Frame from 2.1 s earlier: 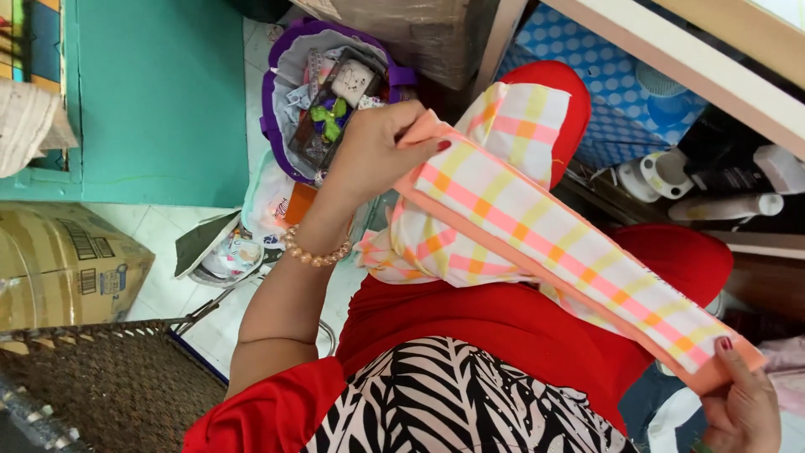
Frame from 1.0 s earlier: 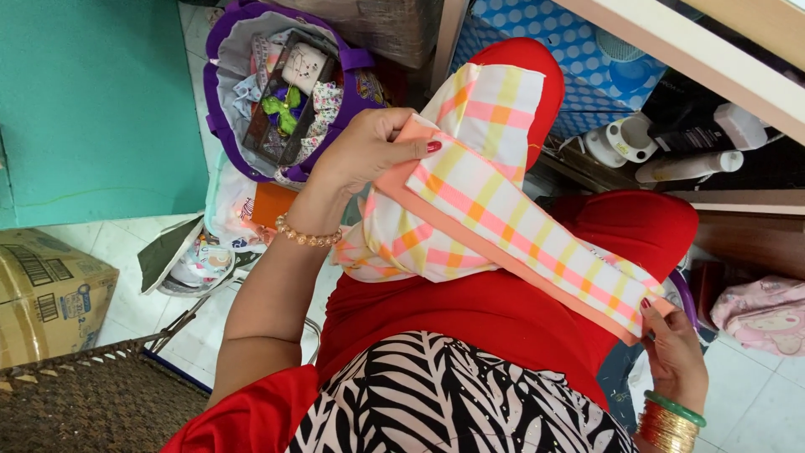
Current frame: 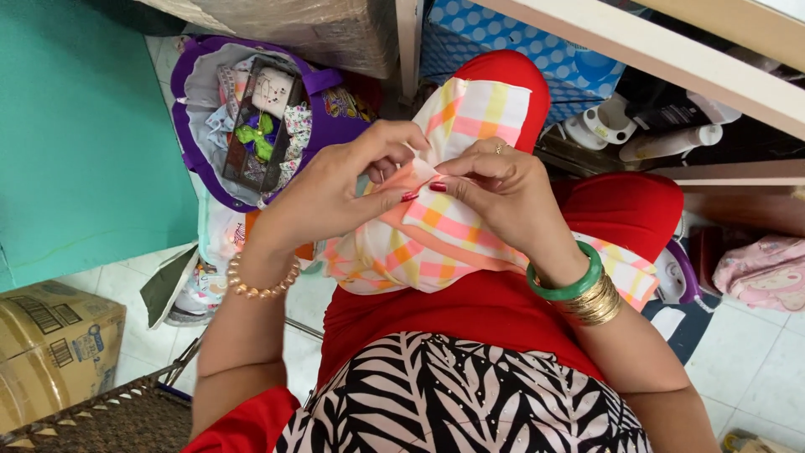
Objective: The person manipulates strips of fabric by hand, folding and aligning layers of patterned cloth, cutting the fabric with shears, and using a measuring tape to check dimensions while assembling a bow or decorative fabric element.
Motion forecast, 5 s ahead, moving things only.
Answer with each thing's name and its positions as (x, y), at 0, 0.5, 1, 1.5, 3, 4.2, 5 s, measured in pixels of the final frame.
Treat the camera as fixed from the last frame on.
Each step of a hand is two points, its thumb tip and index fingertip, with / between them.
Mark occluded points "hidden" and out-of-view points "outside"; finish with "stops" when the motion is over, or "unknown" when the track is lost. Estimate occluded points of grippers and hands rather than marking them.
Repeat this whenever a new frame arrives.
plaid fabric strip with peach backing: (503, 249) (572, 235) (466, 242) (472, 221) (475, 244) (535, 248) (484, 236)
white measuring tape: hidden hidden hidden hidden (227, 194) (273, 123) (283, 142)
left hand: (406, 196)/(420, 138) (417, 189)/(396, 179) (342, 216)/(355, 200) (239, 259)/(252, 260) (127, 19)/(170, 59) (401, 203)/(437, 182) (291, 193)/(329, 208)
right hand: (434, 188)/(433, 173) (442, 182)/(440, 179) (448, 188)/(449, 184) (459, 174)/(462, 161) (436, 192)/(433, 185) (421, 207)/(411, 206) (474, 183)/(474, 183)

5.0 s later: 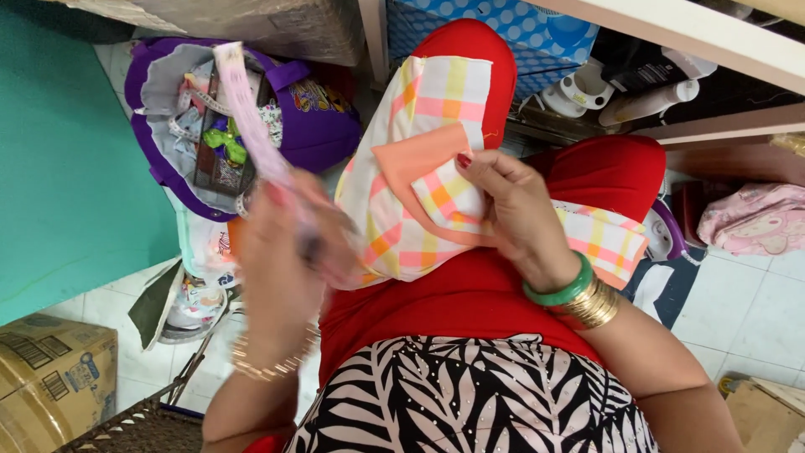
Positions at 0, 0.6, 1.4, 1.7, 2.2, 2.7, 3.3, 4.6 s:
plaid fabric strip with peach backing: (478, 214) (495, 217) (495, 218) (489, 220) (493, 219) (494, 221) (477, 225) (544, 222)
white measuring tape: (258, 138) (319, 143) (228, 115) (260, 113) (412, 135) (420, 135) (414, 157) (320, 131)
left hand: (274, 192)/(316, 203) (397, 230)/(393, 235) (380, 141)/(338, 149) (375, 113)/(329, 143) (394, 109)/(391, 113) (403, 112)/(392, 120) (395, 149)/(418, 149) (410, 117)/(431, 115)
right hand: (462, 160)/(461, 160) (439, 164)/(438, 155) (441, 158)/(429, 141) (439, 159)/(434, 148) (447, 155)/(436, 143) (441, 155)/(433, 148) (441, 167)/(433, 149) (448, 170)/(439, 166)

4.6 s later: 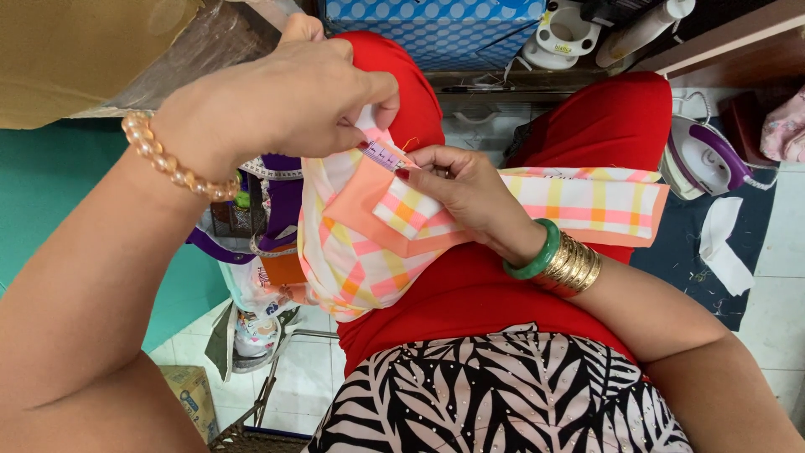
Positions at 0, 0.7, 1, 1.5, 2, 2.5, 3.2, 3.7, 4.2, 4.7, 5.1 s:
plaid fabric strip with peach backing: (516, 201) (516, 195) (525, 196) (518, 200) (413, 230) (425, 211) (484, 209) (489, 198) (492, 194) (481, 188) (482, 187)
white measuring tape: (270, 170) (274, 168) (258, 125) (242, 168) (264, 175) (227, 249) (236, 240) (495, 274) (431, 236) (401, 231) (393, 230)
left hand: (354, 131)/(376, 122) (352, 117)/(355, 120) (237, 62)/(249, 38) (376, 216)/(359, 206) (231, 231)/(230, 237) (221, 190)/(201, 198) (224, 185)/(214, 146) (450, 214)/(487, 145) (626, 217)/(624, 209) (609, 202)/(593, 199) (605, 196)/(585, 198)
right hand: (403, 173)/(396, 171) (403, 169)/(396, 167) (406, 168)/(399, 167) (368, 198)/(359, 182) (560, 229)/(562, 219) (659, 199)/(645, 187) (657, 195)/(666, 162) (638, 192)/(657, 153) (624, 203)/(635, 192) (618, 202)/(623, 185) (616, 205)/(621, 185)

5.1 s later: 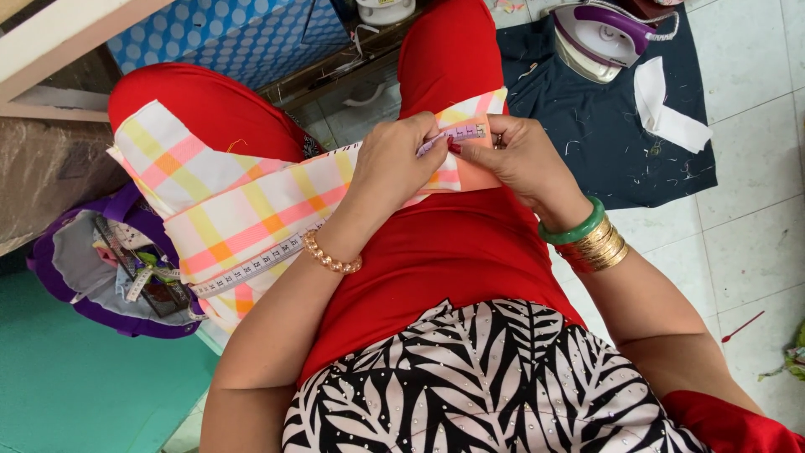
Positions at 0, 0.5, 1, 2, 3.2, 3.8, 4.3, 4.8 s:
plaid fabric strip with peach backing: (314, 191) (318, 190) (319, 189) (313, 194) (310, 196) (310, 196) (295, 205) (289, 202)
white measuring tape: (252, 267) (257, 265) (256, 264) (268, 262) (256, 268) (245, 278) (239, 282) (241, 284)
left hand: (445, 144)/(430, 153) (445, 138)/(431, 151) (443, 137)/(429, 149) (441, 143)/(422, 103) (442, 144)/(436, 147) (442, 150)/(443, 158) stops
right hand: (446, 152)/(448, 128) (446, 143)/(445, 123) (443, 142)/(444, 123) (439, 139)/(441, 126) (462, 132)/(447, 133) (492, 99)/(450, 117) outside outside

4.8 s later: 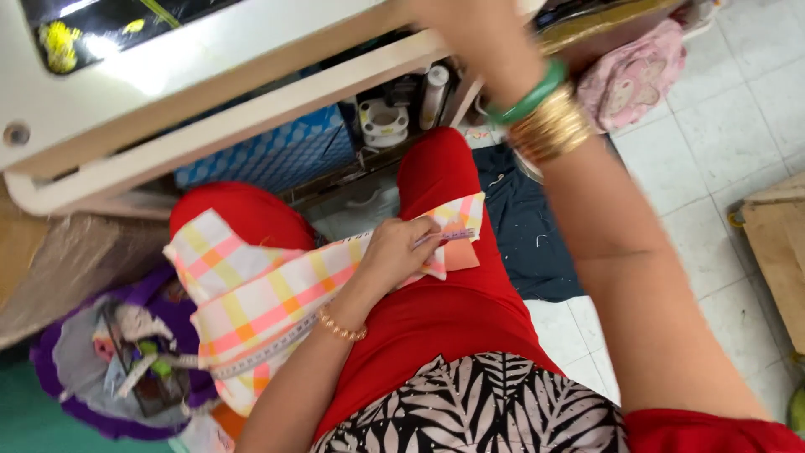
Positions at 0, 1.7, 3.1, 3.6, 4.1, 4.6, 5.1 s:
white measuring tape: (267, 352) (264, 344) (271, 337) (271, 339) (277, 331) (271, 342) (287, 344)
small blue tailor's chalk: hidden hidden (450, 228) (446, 228) (488, 217) (482, 209) (486, 170)
left hand: (439, 236)/(438, 240) (429, 229)/(429, 229) (447, 233)/(446, 233) (446, 238)/(445, 239) (449, 234)/(449, 235) (444, 231)/(439, 231) (467, 235)/(465, 239)
right hand: (332, 23)/(321, 13) (522, 92)/(518, 84) (458, 231)/(457, 222) (455, 230)/(453, 223) (491, 219)/(495, 211) (493, 205)/(489, 200) (490, 171)/(491, 164)

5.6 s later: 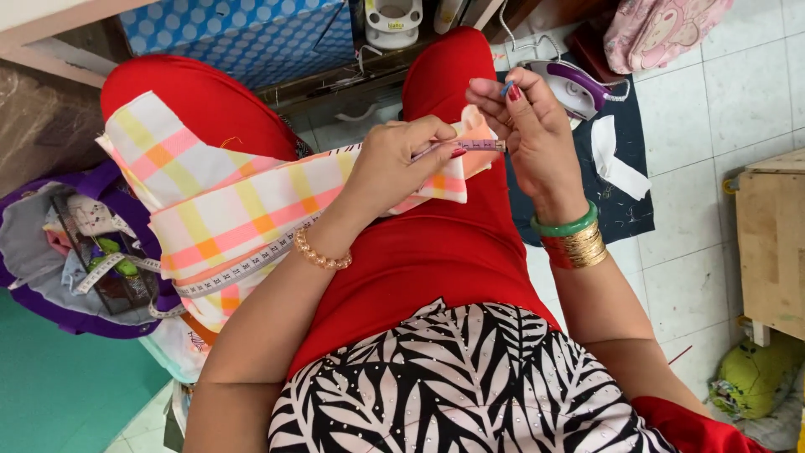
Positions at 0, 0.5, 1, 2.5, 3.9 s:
small blue tailor's chalk: (508, 88) (500, 86) (491, 90) (507, 126) (478, 153)
left hand: (450, 147)/(448, 150) (454, 147)/(451, 150) (470, 153)/(459, 157) (463, 145)/(465, 143) (472, 159)/(478, 159)
right hand: (511, 88)/(503, 86) (504, 83)/(495, 78) (499, 84)/(487, 86) (518, 116)/(508, 112) (484, 151)/(484, 145)

